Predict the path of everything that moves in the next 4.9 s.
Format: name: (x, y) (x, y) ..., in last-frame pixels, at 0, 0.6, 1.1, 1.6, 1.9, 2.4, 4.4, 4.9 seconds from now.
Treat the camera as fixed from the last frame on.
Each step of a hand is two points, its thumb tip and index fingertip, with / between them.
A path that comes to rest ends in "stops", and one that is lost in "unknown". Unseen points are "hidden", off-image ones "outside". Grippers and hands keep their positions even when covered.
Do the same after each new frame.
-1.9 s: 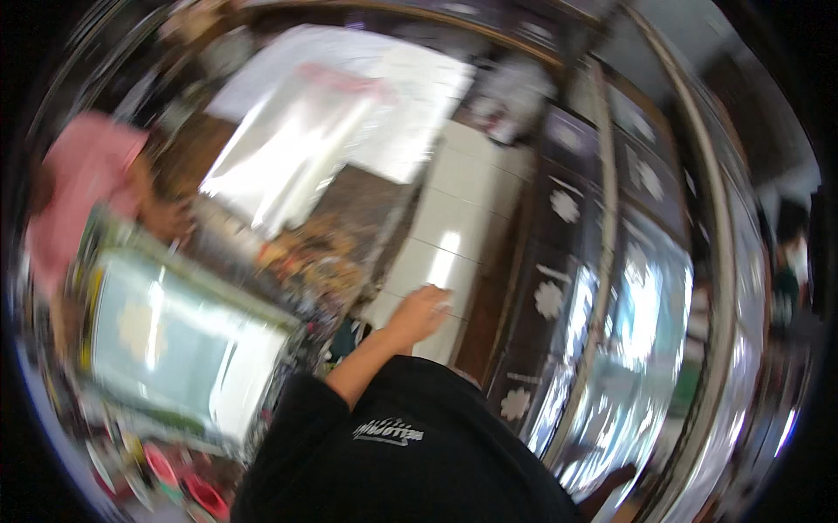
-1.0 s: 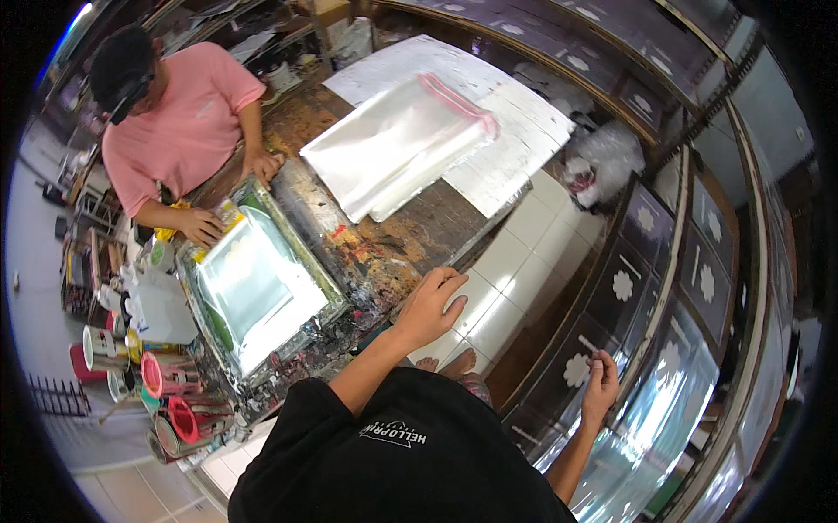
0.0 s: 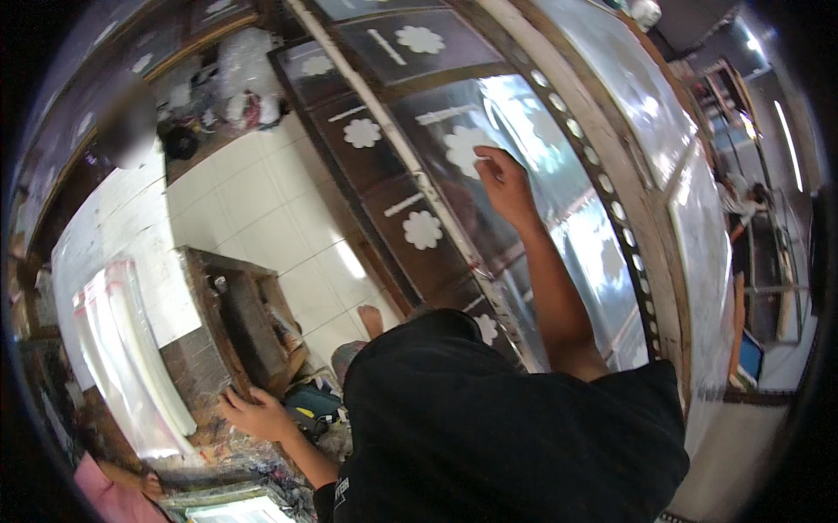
clear plastic bag with white flower print: hidden (198, 498) (198, 498) (198, 498) (152, 399) (198, 348) (606, 272) (607, 269)
left hand: (249, 389)/(227, 388) (260, 382)/(234, 382) (257, 381)/(233, 382) (161, 379)/(122, 381) (157, 356)/(140, 353) (267, 309)/(246, 278) (339, 328)/(332, 309) (338, 355)/(332, 343)
right hand: (485, 169)/(484, 154) (351, 155)/(342, 145) (306, 225)/(298, 221) (303, 296)/(292, 291) (309, 293)/(300, 286) (231, 251)/(224, 243) (591, 204)/(600, 199) (591, 202)/(599, 198)

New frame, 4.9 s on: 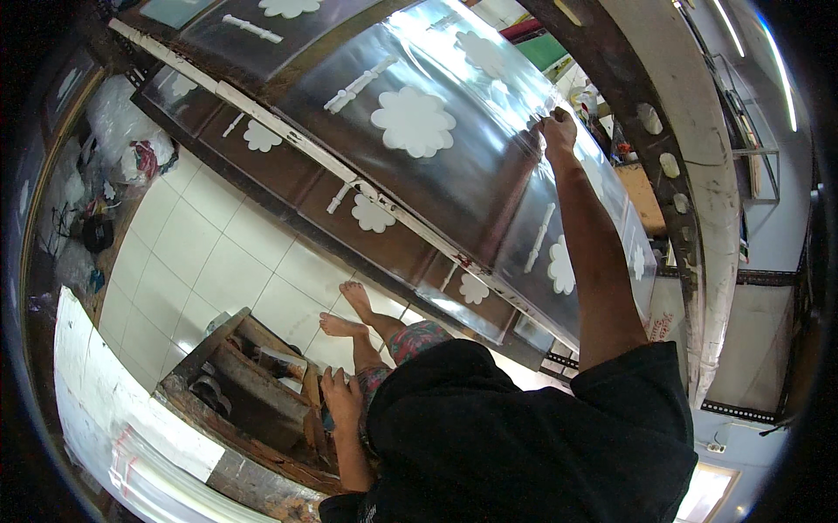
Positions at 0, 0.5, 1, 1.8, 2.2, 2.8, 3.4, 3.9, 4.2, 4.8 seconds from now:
left hand: (352, 379)/(339, 369) (349, 378)/(338, 369) (346, 383)/(334, 373) (377, 389)/(366, 383) (396, 388)/(386, 382) (402, 372)/(394, 369) (325, 419)/(301, 416) (328, 413)/(310, 405) (316, 409)/(299, 401) (319, 404)/(301, 395)
right hand: (547, 117)/(554, 109) (540, 127)/(544, 111) (543, 137)/(538, 126) (592, 124)/(593, 121) (585, 112)/(580, 122) (572, 100)/(570, 86) (461, 93)/(450, 74) (472, 105)/(482, 84) (483, 113)/(498, 97) (485, 111)/(500, 93)

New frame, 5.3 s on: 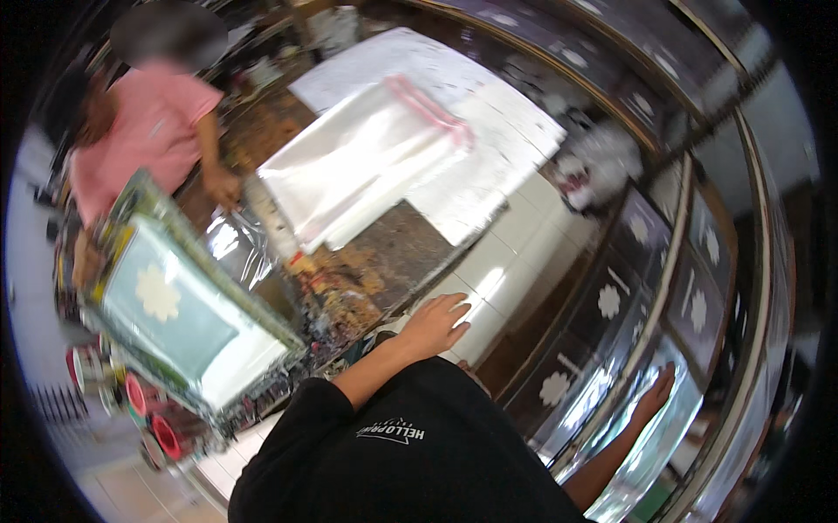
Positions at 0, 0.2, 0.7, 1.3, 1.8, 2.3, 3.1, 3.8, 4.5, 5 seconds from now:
clear plastic bag with white flower print: (242, 248) (242, 248) (242, 248) (372, 219) (516, 279) (663, 370) (636, 404) (638, 408) stops
left hand: (465, 327)/(467, 307) (457, 315)/(458, 294) (381, 246)/(363, 205) (445, 272)/(457, 244) (517, 360)/(546, 338) (512, 362)/(534, 345) (452, 344)/(459, 331) (444, 339)/(452, 327) stops
right hand: (666, 375)/(670, 365) (627, 313)/(625, 299) (538, 310)/(535, 299) (527, 311)/(521, 280) (565, 309)/(566, 287) (663, 411)/(681, 403) (597, 454)/(609, 469) (598, 463)/(609, 474) (596, 455)/(602, 460) (599, 457)/(605, 461)

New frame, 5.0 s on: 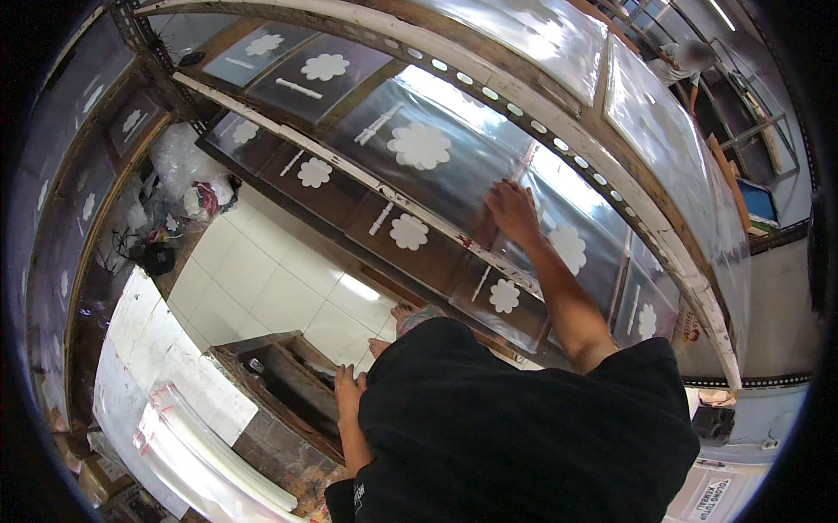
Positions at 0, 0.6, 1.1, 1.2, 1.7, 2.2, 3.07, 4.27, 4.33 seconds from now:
clear plastic bag with white flower print: (432, 154) (418, 144) stops
clear plastic bag with white flower print: hidden hidden hidden hidden (231, 520) (204, 478) (237, 144) (362, 96) (360, 95)
left hand: (362, 374)/(351, 365) (362, 372)/(351, 364) (352, 365)/(342, 358) (346, 359)/(335, 352) (229, 428)/(201, 443) (223, 423)/(197, 421) (226, 312)/(203, 295) (212, 342)/(202, 343) (212, 341)/(203, 343)
right hand: (489, 196)/(496, 183) (451, 198)/(453, 180) (478, 196)/(482, 189) (473, 184)/(475, 179) (262, 199)/(255, 197) (215, 323)/(204, 325) (299, 64)/(294, 67) (397, 40)/(393, 39) (396, 39)/(392, 38)

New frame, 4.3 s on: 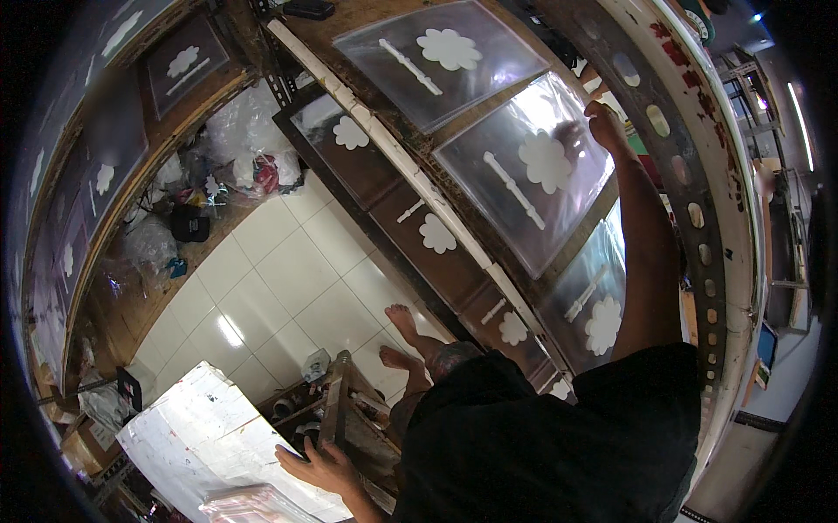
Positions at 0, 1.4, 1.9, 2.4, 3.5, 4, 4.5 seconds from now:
left hand: (317, 442)/(303, 441) (312, 434)/(293, 438) (317, 440)/(299, 443) (314, 439)/(297, 443) outside outside outside
right hand: (591, 118)/(586, 112) (242, 362)/(231, 356) (291, 346)/(288, 341) (372, 296)/(375, 294) (333, 293)/(335, 291) (336, 287)/(334, 283) (341, 287)/(343, 286)

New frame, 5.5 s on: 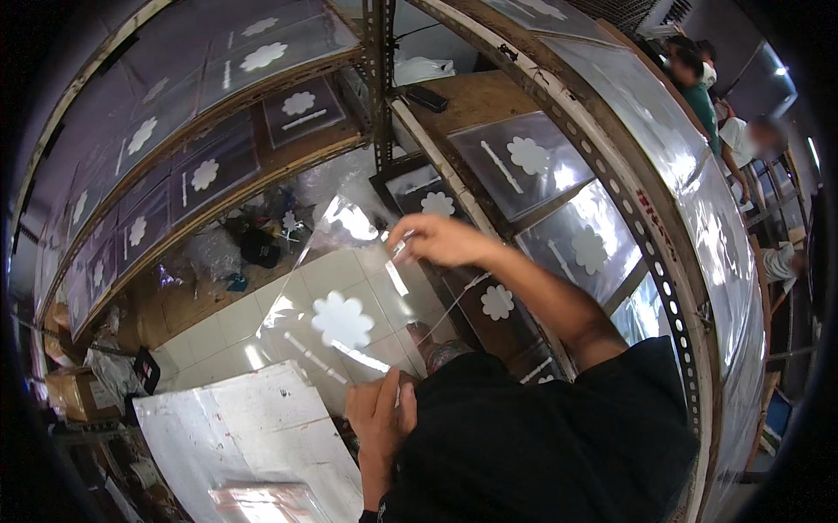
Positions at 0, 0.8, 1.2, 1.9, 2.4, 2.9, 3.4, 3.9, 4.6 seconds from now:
clear plastic bag with white flower print: (347, 307) (533, 182) (538, 183) (522, 174) (521, 160) (525, 165) (516, 159) (516, 159) hidden
left hand: (405, 385)/(395, 369) (410, 412)/(406, 414) (394, 405)/(398, 406) (396, 412)/(398, 415) (395, 409)/(395, 411) (396, 411)/(395, 411) (393, 393)/(391, 390) (365, 423)/(359, 412) (360, 477)/(340, 481)
right hand: (411, 248)/(390, 246) (582, 146)/(580, 145) (584, 146)/(581, 143) (525, 124)/(518, 113) (463, 134)/(458, 132) (463, 137)/(460, 137) (397, 237)/(381, 229) (413, 353)/(417, 354) (388, 336)/(384, 335)

